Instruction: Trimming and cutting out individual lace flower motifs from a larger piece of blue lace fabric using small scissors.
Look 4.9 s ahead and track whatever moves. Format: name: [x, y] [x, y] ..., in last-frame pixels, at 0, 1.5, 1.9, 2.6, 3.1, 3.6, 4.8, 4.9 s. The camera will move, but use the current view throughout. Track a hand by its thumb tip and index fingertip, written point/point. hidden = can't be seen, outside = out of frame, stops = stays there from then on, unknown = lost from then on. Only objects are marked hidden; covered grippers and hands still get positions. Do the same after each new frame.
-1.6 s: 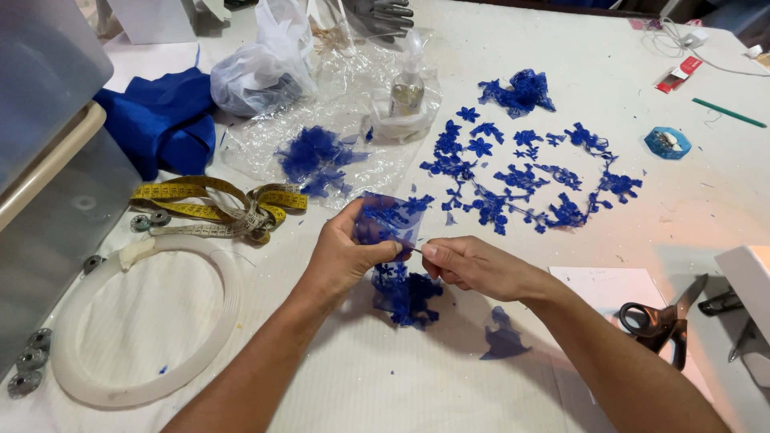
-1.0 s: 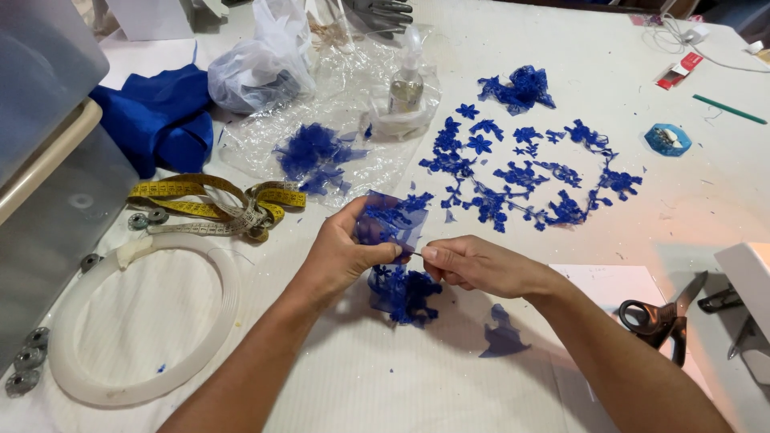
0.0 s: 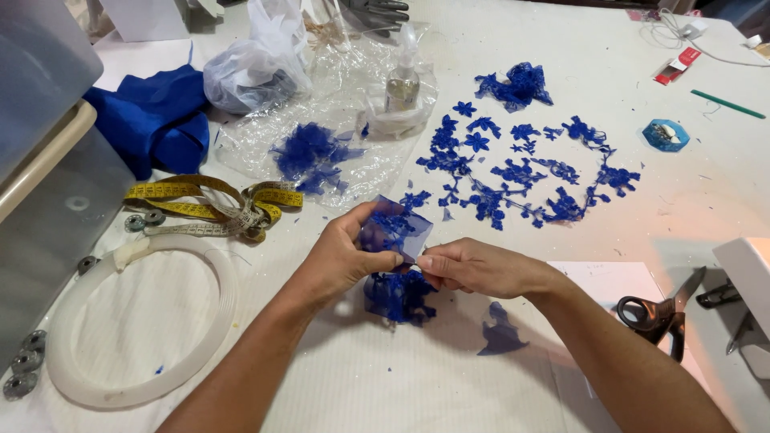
small black thread snips: [425, 266] [427, 263] [426, 263] [424, 245] [418, 245] stops
left hand: [400, 263]/[399, 212] [400, 259]/[397, 208] [398, 258]/[396, 208] [400, 236]/[382, 194] [405, 234]/[382, 200] stops
right hand: [420, 255]/[435, 290] [425, 253]/[436, 289] [423, 252]/[436, 290] [424, 233]/[421, 271] [418, 227]/[415, 268] [417, 236]/[417, 265] [415, 225]/[421, 265] [415, 227]/[423, 266]

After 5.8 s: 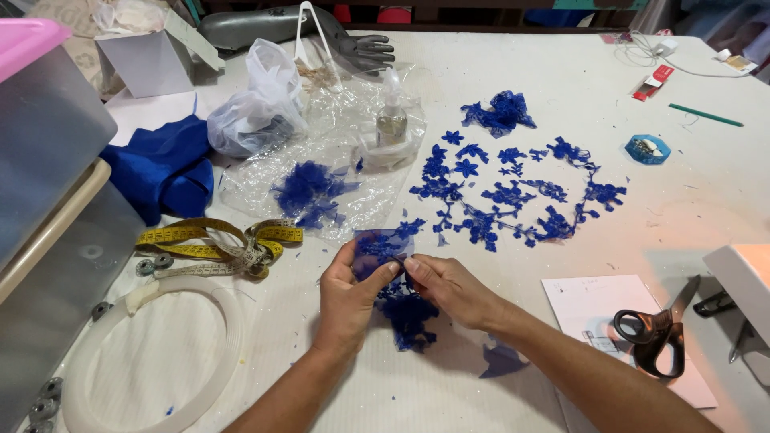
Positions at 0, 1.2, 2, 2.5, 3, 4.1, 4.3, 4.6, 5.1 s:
blue floral lace piece with sheer mesh: [396, 285] [397, 285] [402, 273] [399, 279] [385, 279] stops
small black thread snips: [411, 272] [411, 272] [440, 232] [421, 235] [432, 227] [417, 293] stops
left hand: [400, 265]/[379, 234] [401, 266]/[379, 234] [418, 283]/[397, 240] [412, 278]/[408, 255] [394, 265]/[384, 236] [393, 264]/[381, 235] [390, 261]/[377, 234] stops
right hand: [407, 255]/[419, 292] [408, 254]/[418, 289] [410, 243]/[410, 234] [399, 260]/[385, 248] [432, 215]/[419, 238] [410, 264]/[406, 296] stops

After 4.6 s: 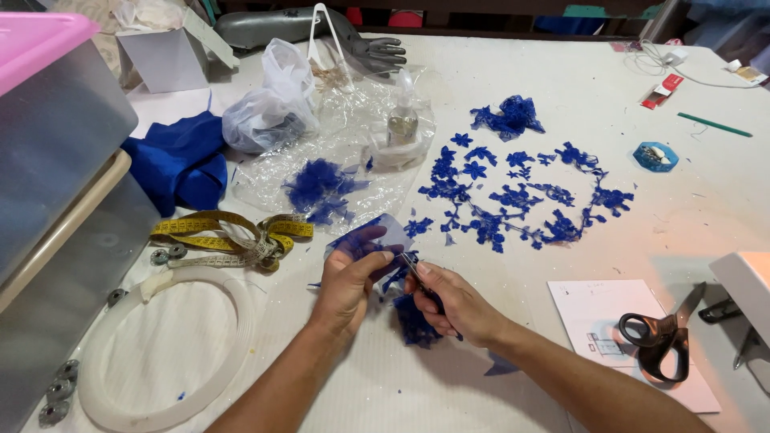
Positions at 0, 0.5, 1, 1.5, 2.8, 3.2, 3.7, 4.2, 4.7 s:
small black thread snips: [426, 289] [426, 288] [422, 283] [419, 278] [420, 272] stops

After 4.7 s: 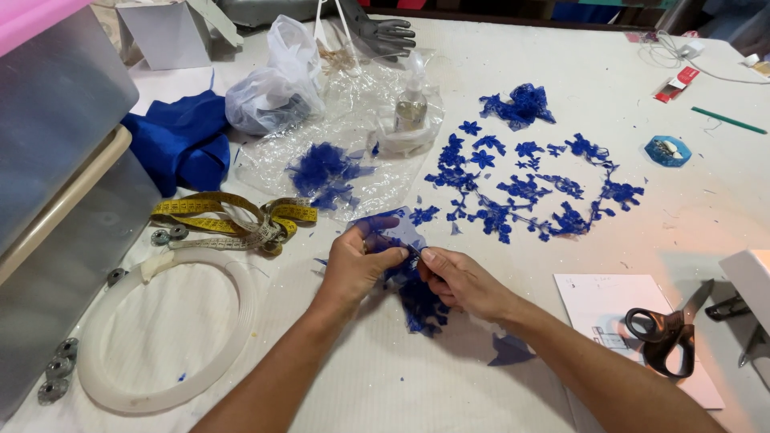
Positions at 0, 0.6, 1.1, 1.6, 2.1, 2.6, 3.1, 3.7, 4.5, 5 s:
right hand: [427, 246]/[426, 278] [425, 247]/[424, 279] [424, 252]/[428, 283] [424, 255]/[429, 286] [425, 255]/[430, 285] [424, 252]/[426, 283] [419, 260]/[428, 280] [422, 252]/[425, 284] stops

